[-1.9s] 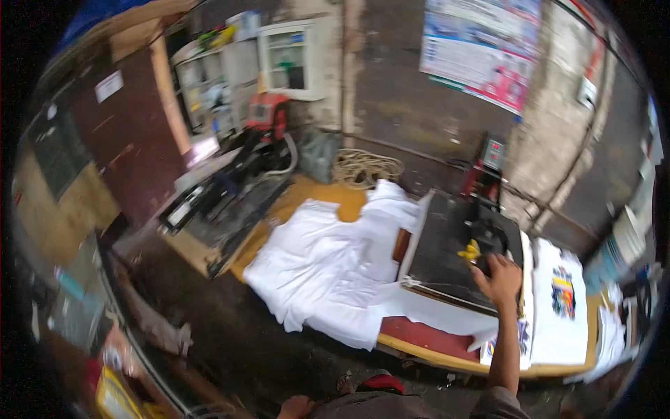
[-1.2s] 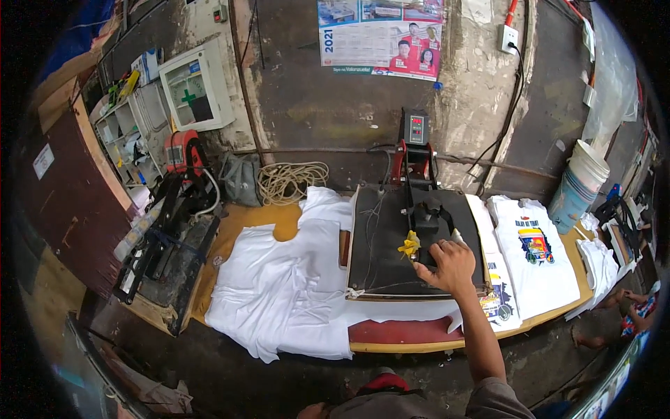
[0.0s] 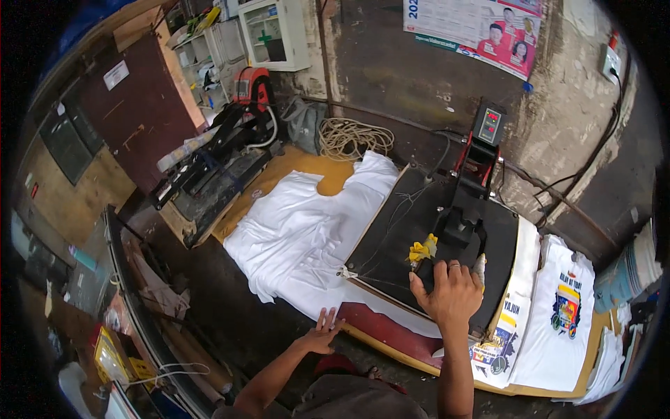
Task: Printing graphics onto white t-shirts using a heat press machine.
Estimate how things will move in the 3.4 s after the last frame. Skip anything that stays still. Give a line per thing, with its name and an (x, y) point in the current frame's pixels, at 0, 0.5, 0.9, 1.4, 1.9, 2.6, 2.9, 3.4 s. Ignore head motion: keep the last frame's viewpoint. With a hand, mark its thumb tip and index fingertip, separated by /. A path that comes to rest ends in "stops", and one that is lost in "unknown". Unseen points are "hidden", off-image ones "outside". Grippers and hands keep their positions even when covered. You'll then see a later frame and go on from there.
black heat press lid with lever handle: (442, 241) (433, 238) (427, 238) (425, 237) (423, 239) (427, 239) (432, 242) (431, 243)
left hand: (333, 353)/(343, 320) (330, 349)/(346, 323) (302, 305)/(309, 278) (296, 312)/(301, 277) (297, 313)/(302, 280) (294, 314)/(297, 278) stops
right hand: (416, 276)/(443, 277) (424, 275)/(450, 276) (429, 277)/(455, 281) (428, 279)/(459, 280) (430, 282)/(461, 279) (418, 284)/(450, 281) (418, 280)/(449, 277) (418, 277)/(449, 274)

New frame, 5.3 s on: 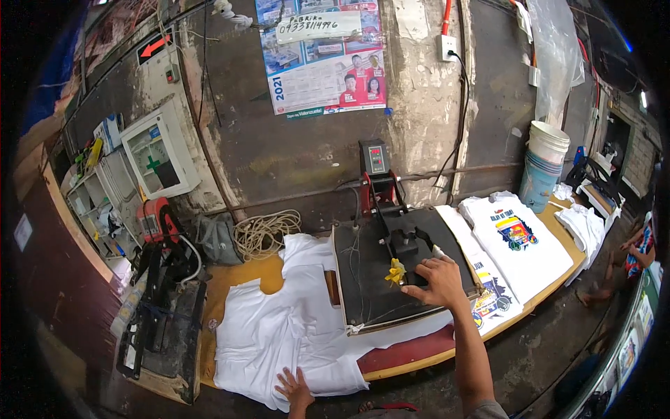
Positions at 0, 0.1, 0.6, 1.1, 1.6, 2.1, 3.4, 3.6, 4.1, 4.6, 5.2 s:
right hand: (404, 291)/(421, 276) (404, 290)/(421, 275) (403, 291)/(419, 274) (404, 290)/(419, 275) (403, 290)/(418, 274) (403, 290)/(418, 272) (404, 290)/(419, 273) (404, 289)/(418, 274) (403, 291)/(418, 275) (404, 295)/(415, 276) (392, 273)/(393, 259)

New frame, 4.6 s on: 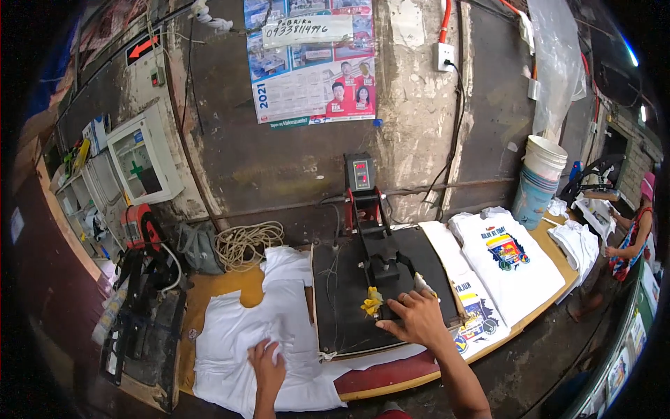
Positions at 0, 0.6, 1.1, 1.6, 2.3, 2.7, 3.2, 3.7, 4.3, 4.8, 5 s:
black heat press lid with lever handle: (378, 285) (373, 281) (375, 281) (385, 267) (380, 260) stops
white transfer paper sheet: hidden hidden hidden (385, 332) (401, 342) (521, 293) (480, 215) (450, 255) (440, 247) stops
white t-shirt with colorful print: (377, 358) (377, 358) (377, 358) (377, 358) (377, 358) (377, 358) (377, 358) (377, 358) (390, 344) (372, 344) (386, 343)
left hand: (281, 358)/(277, 346) (441, 324)/(426, 300) (445, 230)/(423, 191) (319, 349)/(316, 340) (422, 398)/(424, 393) (439, 386)/(440, 382) (450, 398)/(450, 393) (454, 407)/(451, 404) outside/(414, 416) (279, 380)/(286, 374) (272, 381)/(269, 377)
right hand: (380, 327)/(394, 306) (370, 300)/(372, 285) (406, 238)/(410, 223) (366, 101)/(368, 82) (451, 357)/(439, 364) (567, 269)/(558, 269) (490, 219)/(491, 218) (447, 287)/(449, 287) (408, 274)/(410, 280) (453, 335)/(439, 336) (471, 321)/(461, 317)

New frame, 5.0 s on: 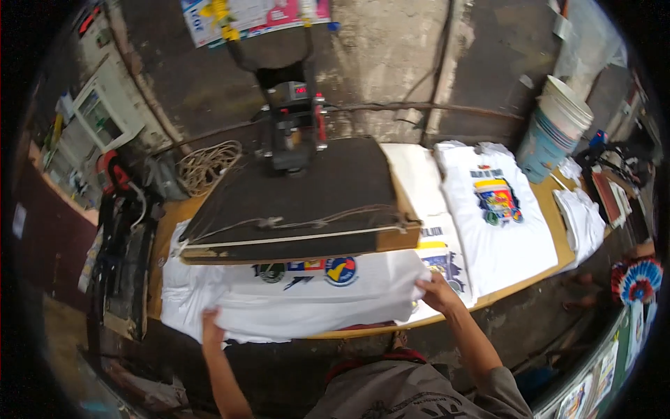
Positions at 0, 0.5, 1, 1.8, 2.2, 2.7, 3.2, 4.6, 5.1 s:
white t-shirt with colorful print: (314, 285) (506, 253) (589, 207) (534, 202) (511, 216) (512, 221) (499, 223) stops
plain white t-shirt: (186, 299) (186, 299) (186, 299) (186, 299) (186, 299) (186, 299) (186, 299) (186, 299) (208, 287)
left hand: (212, 310)/(212, 305) (307, 370)/(279, 343) (496, 174)/(479, 147) (470, 239)/(462, 217) (462, 285)/(460, 274) (459, 296)/(456, 279) (450, 327)/(447, 310) (286, 364)/(283, 358) (232, 266)/(229, 259)
right hand: (416, 283)/(408, 273) (580, 246)/(576, 235) (594, 167)/(591, 154) (559, 215)/(557, 202) (540, 249)/(537, 241) (549, 258)/(547, 247) (526, 272)/(530, 259) (486, 299)/(485, 283) (389, 351)/(379, 339)

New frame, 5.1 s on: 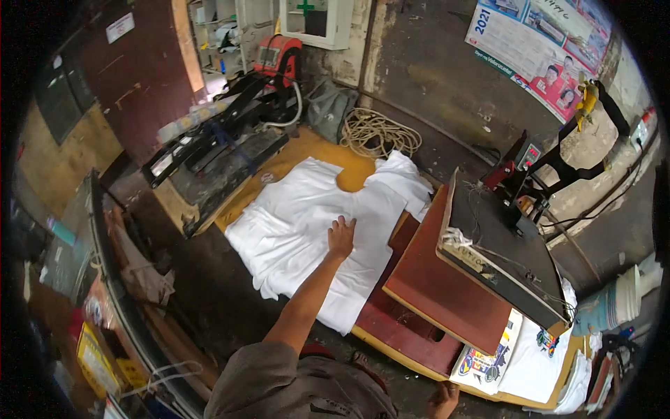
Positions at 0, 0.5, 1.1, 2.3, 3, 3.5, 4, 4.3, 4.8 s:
plain white t-shirt: (314, 239) (290, 240) (279, 285) outside (373, 418) outside outside outside outside
left hand: (349, 237)/(351, 229) (354, 259)/(359, 249) (272, 285)/(269, 274) (416, 415)/(413, 415) (164, 338)/(169, 326) (262, 295)/(267, 298) (393, 394)/(406, 388) (389, 378)/(392, 374) (383, 395)/(388, 397)
right hand: (442, 395)/(444, 382) (338, 278)/(348, 261) (316, 282)/(311, 266) (438, 401)/(445, 395) (531, 394)/(526, 385) outside/(492, 410) (424, 399)/(408, 405) (401, 403)/(399, 404) (391, 409)/(391, 409)

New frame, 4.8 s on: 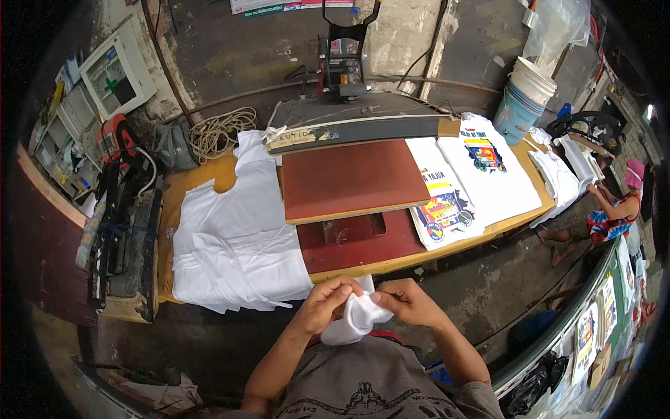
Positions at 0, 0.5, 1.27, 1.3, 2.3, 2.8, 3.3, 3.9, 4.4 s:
plain white t-shirt: (356, 314) (405, 312) (394, 266) (386, 251) (390, 229) (360, 230) (387, 259) (382, 256) (361, 213)
left hand: (350, 293)/(359, 292) (360, 316)/(360, 306) (278, 263)/(280, 253) (271, 240)/(272, 230) (259, 213)/(241, 177) (273, 243)/(271, 224) (268, 284)/(262, 256) (282, 291)/(254, 250) (241, 231)/(232, 214)
right hand: (374, 300)/(379, 302) (446, 295)/(455, 292) (486, 222)/(481, 213) (480, 208)/(475, 197) (475, 162)/(472, 150) (439, 206)/(434, 198) (481, 222)/(478, 211) (472, 235)/(471, 201) (465, 119)/(457, 117)

